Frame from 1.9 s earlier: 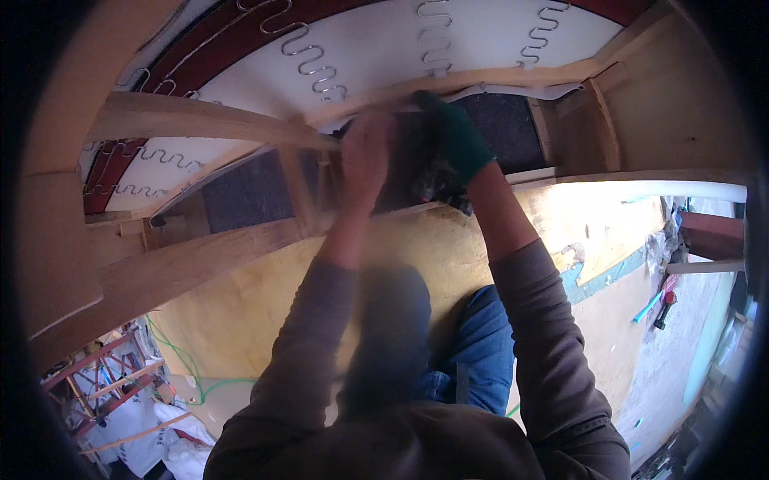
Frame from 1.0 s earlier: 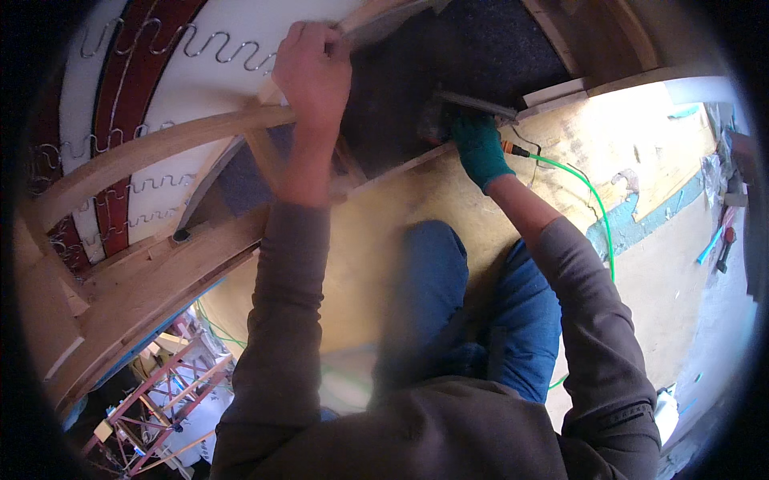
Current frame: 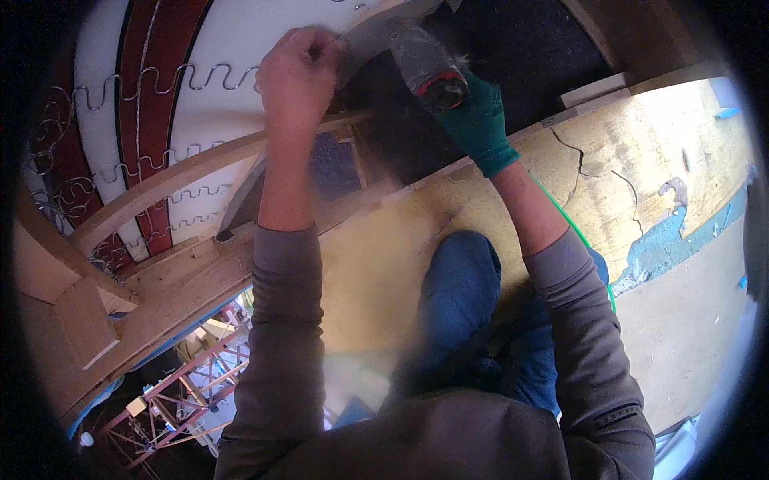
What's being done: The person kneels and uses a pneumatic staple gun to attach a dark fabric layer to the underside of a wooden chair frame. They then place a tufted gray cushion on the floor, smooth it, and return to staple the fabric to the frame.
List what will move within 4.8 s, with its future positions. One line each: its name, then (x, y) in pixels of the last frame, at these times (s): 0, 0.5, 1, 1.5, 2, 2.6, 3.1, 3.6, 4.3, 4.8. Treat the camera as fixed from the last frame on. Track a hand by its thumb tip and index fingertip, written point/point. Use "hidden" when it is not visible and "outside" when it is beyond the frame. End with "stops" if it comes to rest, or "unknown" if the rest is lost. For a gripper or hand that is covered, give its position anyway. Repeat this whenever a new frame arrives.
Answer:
pneumatic staple gun: (430, 72) (375, 114) (521, 93) (584, 67) (584, 67) (584, 67) (585, 74) (607, 59) (615, 13) (562, 22)
gray fabric flap: (370, 38) (380, 35) outside (429, 8) (421, 14) (424, 14) outside outside outside outside
left hand: (340, 44)/(328, 43) (338, 45)/(325, 47) (399, 27)/(380, 14) outside outside outside outside outside outside outside
right hand: (429, 96)/(435, 66) (385, 130)/(382, 101) (491, 94)/(498, 81) outside outside outside (548, 69)/(545, 54) (567, 64)/(562, 60) (577, 12)/(577, 15) (514, 44)/(526, 38)

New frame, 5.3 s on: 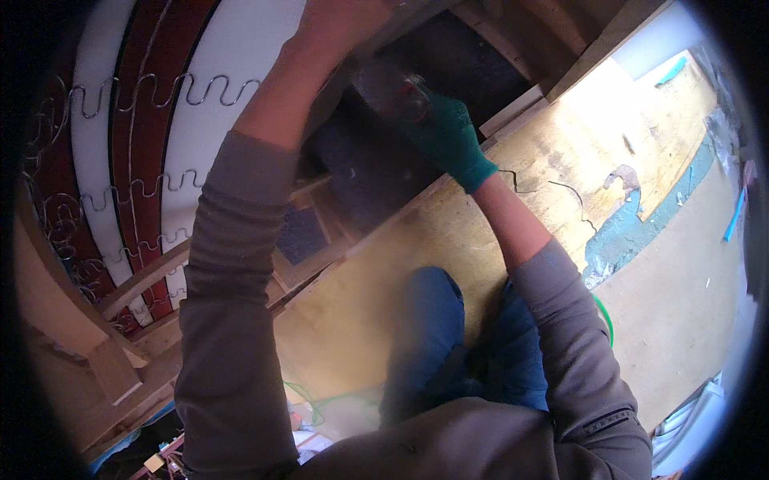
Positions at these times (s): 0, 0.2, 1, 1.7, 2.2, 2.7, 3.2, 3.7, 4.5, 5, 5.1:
pneumatic staple gun: (396, 96) (394, 93) (650, 246) stops
gray fabric flap: (336, 84) (331, 89) (331, 79) (334, 88) (348, 79) (356, 81) (355, 78) (377, 57) (390, 57) (398, 51) (400, 49)
left hand: (403, 3)/outside (401, 4)/outside (329, 82)/(341, 73) (329, 65)/(334, 54) (330, 71)/(336, 58) (333, 71)/(347, 52) (370, 77)/(360, 68) (352, 77)/(357, 68) (348, 75)/(353, 61) (335, 73)/(343, 64) (328, 69)/(339, 58)
right hand: (400, 116)/(403, 96) (407, 119)/(407, 89) (626, 250)/(645, 235) (537, 259)/(541, 237) (453, 109)/(450, 93) (401, 55)/(397, 40) (398, 61)/(392, 46) (398, 85)/(390, 70) (419, 64)/(408, 39) (467, 32)/(451, 12) (466, 34)/(448, 13)

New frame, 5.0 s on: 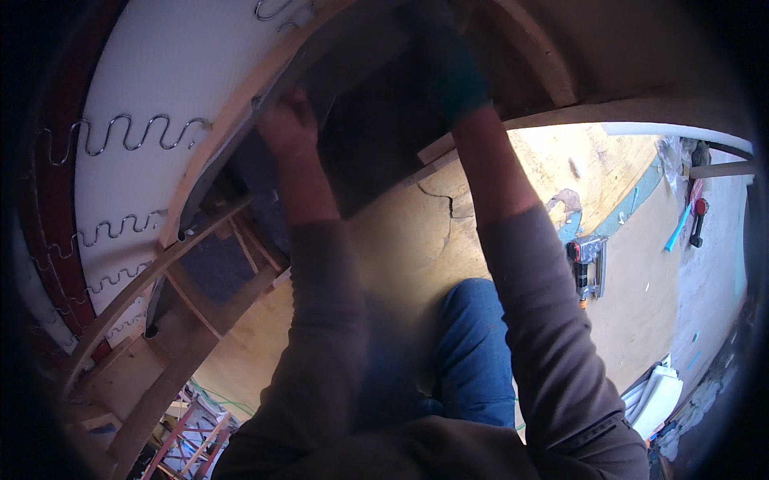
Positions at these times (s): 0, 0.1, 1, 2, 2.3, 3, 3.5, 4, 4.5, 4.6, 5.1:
gray fabric flap: (336, 62) (338, 61) (338, 65) (338, 64) (333, 67) (324, 70) (316, 72) (285, 81) stops
left hand: (262, 85)/(272, 72) (254, 81)/(268, 67) (368, 42)/(370, 33) (386, 23)/(379, 11) (391, 26)/(381, 12) (375, 41)/(372, 36) (377, 54)/(375, 42) (376, 264)/(381, 255) (116, 448)/(105, 440) unknown
right hand: (419, 45)/(405, 20) (418, 48)/(402, 22) (416, 57)/(399, 16) (403, 69)/(399, 26) (421, 51)/(409, 25) (430, 37)/(427, 10) (427, 32)/(425, 12) (524, 260)/(520, 248) (673, 253)/(697, 202) unknown

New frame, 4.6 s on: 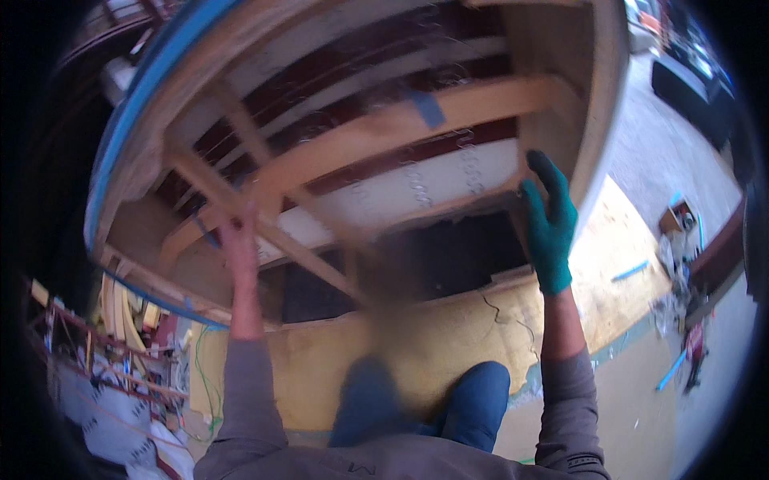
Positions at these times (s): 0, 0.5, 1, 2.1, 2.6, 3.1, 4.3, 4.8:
left hand: (246, 206)/(233, 198) (276, 180)/(261, 172) (280, 185)/(266, 175) (212, 330)/(216, 328) outside (642, 349)/(636, 363) (481, 86)/(474, 92) (503, 67)/(509, 73)
right hand: (527, 191)/(539, 163) (410, 114)/(413, 84) (432, 128)/(438, 97) (395, 355)/(387, 325) unknown

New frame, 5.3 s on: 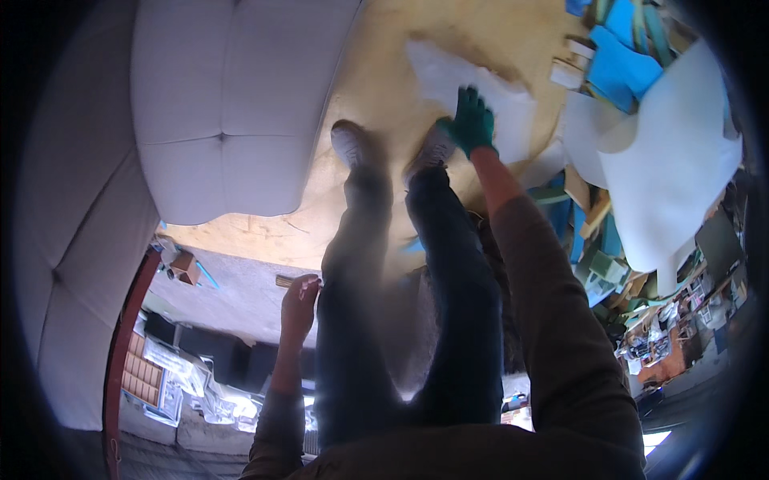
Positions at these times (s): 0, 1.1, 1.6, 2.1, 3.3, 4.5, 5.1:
white padding scrap: (475, 91) (287, 287) hidden hidden hidden hidden hidden
left hand: (316, 283)/(319, 278) (251, 329)/(255, 325) (185, 316)/(186, 310) (239, 164)/(228, 154) unknown
right hand: (441, 122)/(461, 91) (517, 216)/(519, 174) (527, 193)/(523, 173) (476, 75)/(461, 65) unknown

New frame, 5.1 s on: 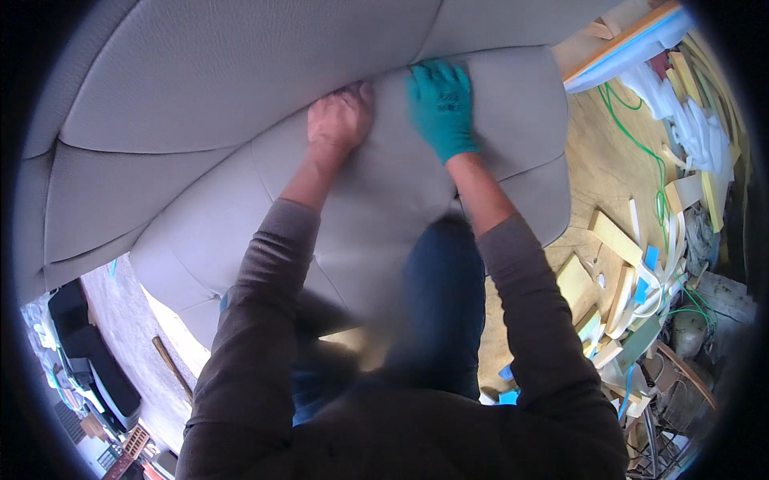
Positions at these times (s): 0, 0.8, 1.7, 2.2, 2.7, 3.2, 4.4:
left hand: (365, 89)/(354, 95) (377, 76)/(378, 75) (411, 71)/(406, 70) (273, 128)/(285, 121) (342, 109)/(325, 112) (233, 187)/(223, 171) (139, 228)/(145, 204)
right hand: (414, 81)/(418, 74) (432, 84)/(435, 71) (429, 79)/(432, 72) (381, 70)/(365, 68) (445, 36)/(428, 37) (378, 72)/(360, 78) (188, 179)/(183, 184)

